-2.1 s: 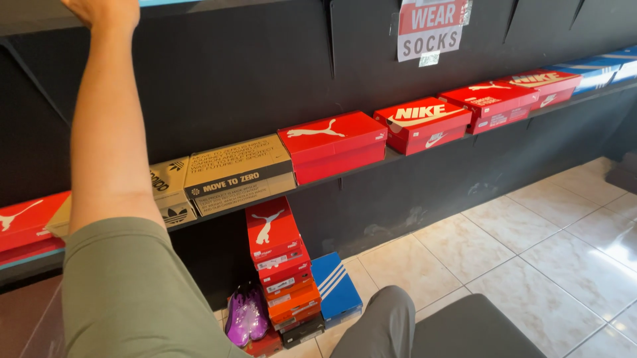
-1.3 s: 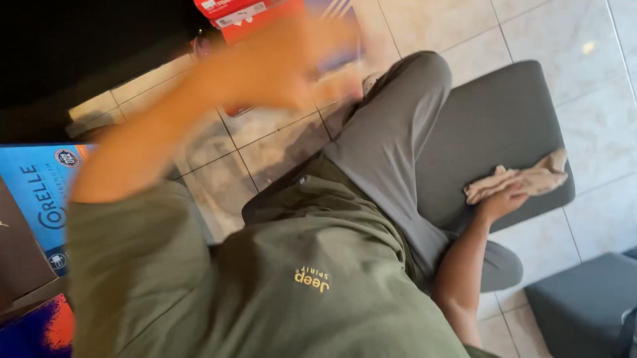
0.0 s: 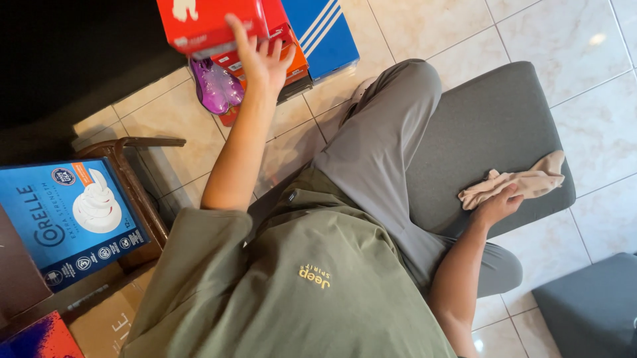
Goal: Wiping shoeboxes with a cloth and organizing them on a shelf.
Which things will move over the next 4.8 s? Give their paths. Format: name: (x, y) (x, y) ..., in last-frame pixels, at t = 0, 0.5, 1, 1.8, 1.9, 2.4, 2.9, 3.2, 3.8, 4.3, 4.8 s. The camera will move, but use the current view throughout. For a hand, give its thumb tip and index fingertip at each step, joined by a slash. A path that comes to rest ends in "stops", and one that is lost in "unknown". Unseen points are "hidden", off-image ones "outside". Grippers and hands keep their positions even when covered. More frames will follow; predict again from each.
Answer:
red Puma shoebox: (211, 22) (264, 47) (482, 156) (473, 173) (470, 173) (487, 170) (487, 170) (481, 165) (479, 167) (488, 170) (482, 175)
beige cloth: (516, 183) (519, 187) (533, 200) (490, 132) (494, 133) (487, 126) (473, 114) (524, 155) (527, 162) (457, 123) (520, 164)
left hand: (229, 26)/(252, 33) (264, 116)/(251, 102) (429, 143)/(416, 141) (416, 138)/(415, 152) (420, 142)/(416, 151) (442, 233)/(461, 210) unknown
right hand: (514, 185)/(511, 184) (530, 198)/(528, 191) (487, 207)/(494, 209) (469, 133)/(468, 139) (477, 117)/(478, 126) (462, 116)/(471, 112) (456, 120)/(483, 105) (504, 142)/(530, 136) (501, 143)/(530, 141) (452, 112)/(473, 101) (508, 162)/(520, 151)

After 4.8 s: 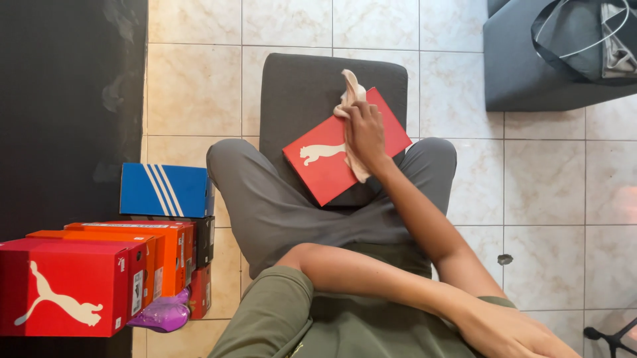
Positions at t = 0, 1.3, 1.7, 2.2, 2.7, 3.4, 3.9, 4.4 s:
red Puma shoebox: (345, 147) (347, 148) (346, 145) (346, 147) (351, 145) (347, 144) (351, 142) (341, 129)
beige cloth: (351, 111) (376, 129) (293, 134) (366, 126) (335, 134) (292, 148) (329, 121) hidden
left hand: outside (301, 146)/(302, 136) (278, 140)/(279, 130) (296, 147)/(280, 134) (300, 174)/(295, 166) (318, 194)/(314, 193) (325, 197)/(319, 189) (296, 159)/(293, 151)
right hand: (346, 120)/(341, 107) (369, 120)/(369, 98) (294, 156)/(288, 134) (359, 122)/(357, 108) (321, 129)/(323, 132) (301, 163)/(281, 151) (321, 147)/(311, 125) unknown

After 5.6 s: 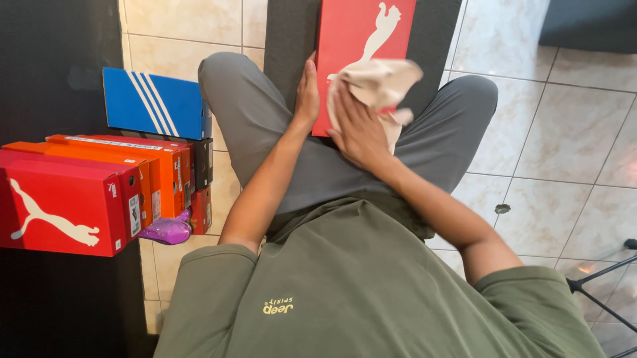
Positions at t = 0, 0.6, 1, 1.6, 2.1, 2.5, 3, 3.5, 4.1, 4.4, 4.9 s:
beige cloth: (376, 89) (356, 73) (364, 66) (348, 81) (382, 54) (387, 97) (396, 65) (370, 99) (408, 67) (424, 98) (423, 64)
left hand: (308, 63)/(318, 51) (305, 60)/(323, 53) (321, 66)/(319, 53) (287, 62)/(319, 44) (300, 60)/(318, 50) (323, 65)/(322, 55) (331, 67)/(321, 52) (325, 65)/(323, 53) (340, 146)/(340, 143) (320, 86)/(296, 64) (326, 73)/(293, 41)
right hand: (329, 129)/(337, 92) (349, 98)/(329, 83) (331, 77)/(337, 39) (310, 92)/(309, 56) (353, 26)/outside (359, 114)/(372, 81) (407, 10)/(401, 2) (349, 125)/(358, 104) outside/(423, 2) (422, 86)/(437, 101) (437, 1)/(430, 6)

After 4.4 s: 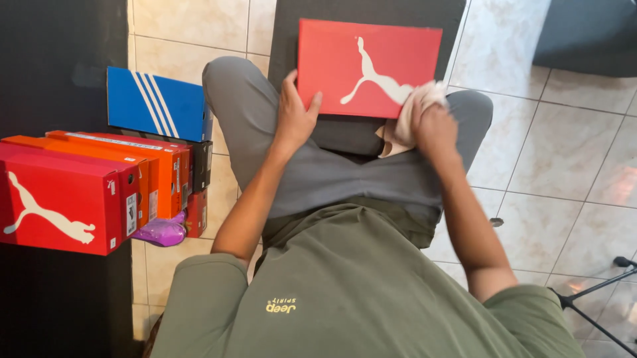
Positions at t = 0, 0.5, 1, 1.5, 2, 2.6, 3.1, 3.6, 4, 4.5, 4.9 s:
red Puma shoebox: (368, 70) (359, 63) (345, 102) (352, 102) (352, 104) (352, 100) (355, 102) (363, 102) (364, 96) (344, 101) (325, 91)
beige cloth: (416, 111) (416, 79) (378, 157) (370, 117) (367, 112) (383, 163) (375, 120) (340, 100) (384, 149) (315, 128) (278, 146)
left hand: (319, 96)/(296, 74) (324, 84)/(294, 53) (318, 82)/(286, 61) (323, 78)/(296, 57) (319, 78)/(294, 55) (322, 80)/(293, 56) (325, 85)/(303, 60) (291, 65)/(311, 51) (330, 92)/(320, 66) (277, 123)/(291, 86) (241, 122)/(230, 91)
right hand: (415, 100)/(429, 114) (429, 22)/(423, 27) (390, 119)/(392, 136) (368, 60)/(373, 50) (366, 45)/(370, 43) (383, 127)/(391, 103) (382, 54)/(381, 47) (305, 106)/(313, 78) (393, 96)/(395, 78) (309, 148)/(302, 122) (271, 169)/(264, 152)

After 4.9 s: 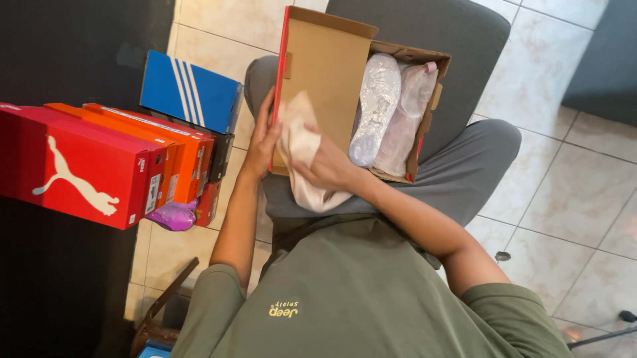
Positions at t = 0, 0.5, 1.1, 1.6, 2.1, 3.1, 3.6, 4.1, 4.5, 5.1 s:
beige cloth: (304, 147) (349, 111) (310, 79) (321, 172) (326, 90) (300, 148) (302, 126) (351, 153) (341, 96) (332, 61)
right hand: (293, 169)/(289, 151) (339, 107)/(349, 86) (316, 66)/(315, 42) (322, 185)/(322, 166) (324, 84)/(346, 65) (284, 173)/(282, 151) (303, 142)/(309, 136) (360, 151)/(367, 159) (329, 118)/(330, 100) (333, 60)/(335, 42)

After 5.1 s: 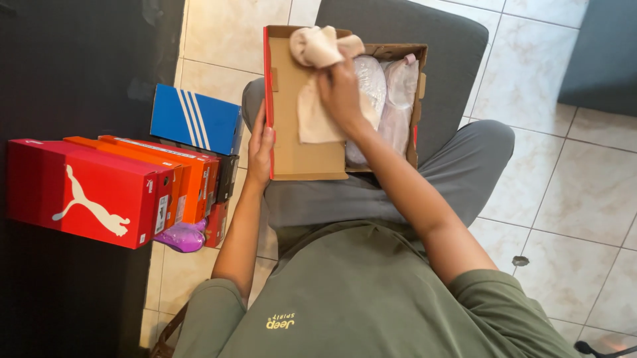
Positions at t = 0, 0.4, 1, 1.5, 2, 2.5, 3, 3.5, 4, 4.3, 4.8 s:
beige cloth: (320, 72) (295, 78) (298, 68) (299, 54) (299, 38) (318, 40) (313, 130) (312, 62) (310, 121) (321, 99) (312, 66)
right hand: (322, 71)/(322, 54) (292, 103)/(284, 85) (280, 78)/(276, 74) (272, 54)/(275, 41) (269, 36)/(274, 34) (302, 57)/(302, 44) (314, 164)/(316, 160) (281, 98)/(268, 70) (288, 170)/(280, 163) (289, 131)/(275, 108) (278, 86)/(269, 62)

